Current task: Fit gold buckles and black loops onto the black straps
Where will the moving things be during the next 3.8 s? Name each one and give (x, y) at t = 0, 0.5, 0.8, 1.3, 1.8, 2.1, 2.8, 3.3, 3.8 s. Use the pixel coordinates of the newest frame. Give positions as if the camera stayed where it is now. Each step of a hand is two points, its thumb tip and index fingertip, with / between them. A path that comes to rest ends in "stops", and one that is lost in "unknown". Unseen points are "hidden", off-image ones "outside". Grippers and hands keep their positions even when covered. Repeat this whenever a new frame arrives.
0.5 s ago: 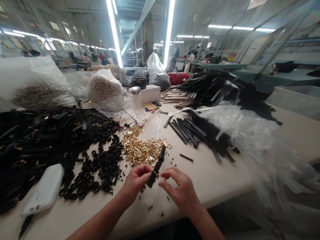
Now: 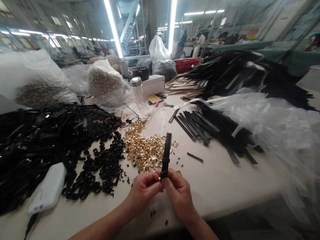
black strap: (166, 157) (168, 155) (166, 156) (172, 153) (170, 155) (170, 154) (167, 155) stops
small black loop: hidden hidden hidden hidden hidden hidden (96, 192) (89, 192) hidden
left hand: (166, 184)/(164, 188) (132, 164)/(131, 164) (143, 173)/(142, 175) (147, 174)/(145, 177) (110, 178)/(109, 179) (95, 191)/(96, 192) (93, 196)/(96, 198) (86, 193)/(89, 195) (93, 192)/(96, 191)
right hand: (163, 179)/(159, 174) (173, 176)/(170, 182) (172, 177)/(171, 183) (175, 174)/(173, 179) (173, 174)/(171, 179) (172, 174)/(170, 176) (166, 177)/(168, 177) stops

